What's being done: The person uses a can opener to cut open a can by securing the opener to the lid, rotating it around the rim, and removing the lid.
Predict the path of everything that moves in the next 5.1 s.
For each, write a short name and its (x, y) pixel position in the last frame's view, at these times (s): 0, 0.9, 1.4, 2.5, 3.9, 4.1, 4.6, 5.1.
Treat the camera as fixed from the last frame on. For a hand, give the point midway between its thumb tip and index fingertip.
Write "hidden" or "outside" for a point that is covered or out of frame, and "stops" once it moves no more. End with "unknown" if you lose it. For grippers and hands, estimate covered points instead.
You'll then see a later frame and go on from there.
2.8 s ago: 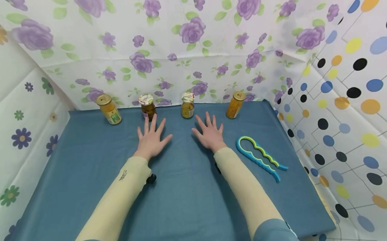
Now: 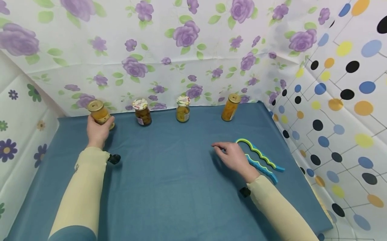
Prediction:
tall glass jar of yellow food with green label: (102, 116) (101, 116) (100, 117) (127, 130) (160, 140) (161, 141) (160, 142) (157, 142)
gold metal jar lid: (95, 106) (95, 106) (94, 107) (123, 117) (160, 128) (160, 128) (159, 130) (156, 129)
blue and green jar opener: (258, 157) (258, 157) (258, 157) (258, 157) (258, 157) (258, 157) (258, 157) (243, 149)
left hand: (105, 114) (106, 114) (105, 114) (132, 122) (165, 136) stops
right hand: (210, 146) (210, 148) (211, 147) (219, 144) (242, 151) (244, 154) (251, 160) (257, 163)

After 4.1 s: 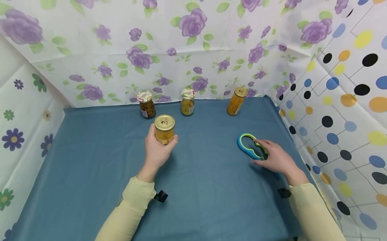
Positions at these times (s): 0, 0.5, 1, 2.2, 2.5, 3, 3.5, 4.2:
tall glass jar of yellow food with green label: (165, 135) (164, 136) (161, 135) (167, 138) (168, 139) (171, 140) (171, 140) (172, 144)
gold metal jar lid: (164, 122) (163, 123) (160, 123) (167, 125) (169, 126) (172, 127) stops
blue and green jar opener: (253, 148) (253, 148) (252, 146) (227, 116) (209, 110) (193, 108) (181, 116) (172, 126)
left hand: (170, 130) (169, 130) (167, 130) (172, 132) (174, 134) (175, 135) stops
right hand: (249, 149) (256, 156) (262, 159) (248, 129) (232, 121) (216, 124) (206, 124) (200, 128)

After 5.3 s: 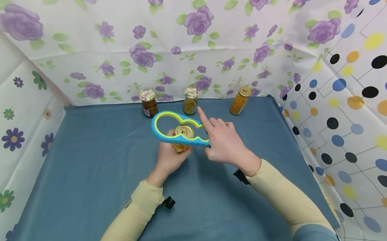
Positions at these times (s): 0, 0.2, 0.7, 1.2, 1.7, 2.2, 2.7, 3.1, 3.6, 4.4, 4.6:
tall glass jar of yellow food with green label: (181, 147) (181, 148) (180, 149) (183, 151) (185, 152) (185, 153) (186, 154) (185, 156) (184, 158) (184, 157) (184, 155)
gold metal jar lid: (184, 132) (185, 132) (185, 133) (188, 136) (189, 138) (189, 138) (190, 139) (189, 141) (188, 143) (188, 141) (190, 139)
blue and green jar opener: (181, 131) (181, 131) (180, 132) (183, 135) (184, 137) (184, 137) (185, 138) (184, 140) (183, 143) (184, 141) (185, 138)
left hand: (186, 139) (186, 140) (186, 140) (190, 141) (192, 144) (192, 144) (193, 144) (193, 148) (192, 152) stops
right hand: (201, 127) (199, 128) (196, 132) (201, 138) (202, 139) (201, 139) (201, 140) (202, 142) (200, 142) (200, 141) (201, 139)

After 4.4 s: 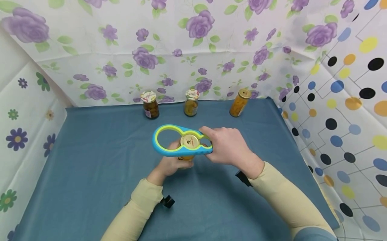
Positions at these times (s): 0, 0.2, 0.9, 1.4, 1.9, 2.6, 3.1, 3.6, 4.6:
tall glass jar of yellow food with green label: (186, 157) (186, 155) (186, 151) (178, 146) (146, 134) (112, 129) (106, 129) stops
gold metal jar lid: (190, 141) (191, 139) (199, 135) (201, 134) (199, 136) (199, 137) (200, 137) (202, 137) (203, 137)
blue and green jar opener: (185, 141) (186, 139) (194, 134) (196, 133) (194, 134) (194, 135) (195, 136) (197, 136) (198, 136)
left hand: (194, 151) (194, 152) (193, 149) (185, 144) (152, 131) (119, 125) (111, 124) stops
right hand: (202, 141) (202, 140) (208, 139) (209, 138) (208, 139) (209, 140) stops

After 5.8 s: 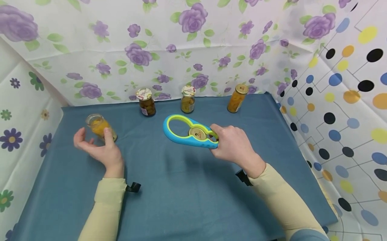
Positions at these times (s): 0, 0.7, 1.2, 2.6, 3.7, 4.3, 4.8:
gold metal jar lid: (197, 134) (196, 133) (193, 134) (183, 144) stops
blue and green jar opener: (192, 133) (191, 132) (188, 133) (179, 145) stops
left hand: (95, 128) (129, 125) (162, 125) (181, 138) stops
right hand: (210, 140) (209, 138) (207, 138) (198, 143) stops

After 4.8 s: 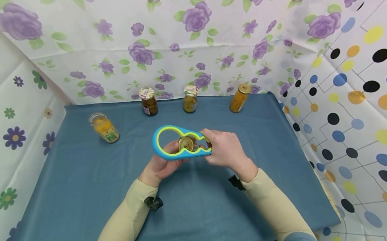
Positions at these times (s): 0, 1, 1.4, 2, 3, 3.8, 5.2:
gold metal jar lid: (186, 144) (175, 137) (159, 136) (134, 138) (100, 148) (106, 152) (107, 152)
blue and green jar opener: (183, 143) (194, 141) (194, 142) (194, 142) (191, 144) stops
left hand: (184, 140) (169, 132) (156, 131) (134, 138) (103, 146) (109, 150) (111, 150)
right hand: (202, 144) (210, 146) (210, 147) (209, 147) (206, 149) stops

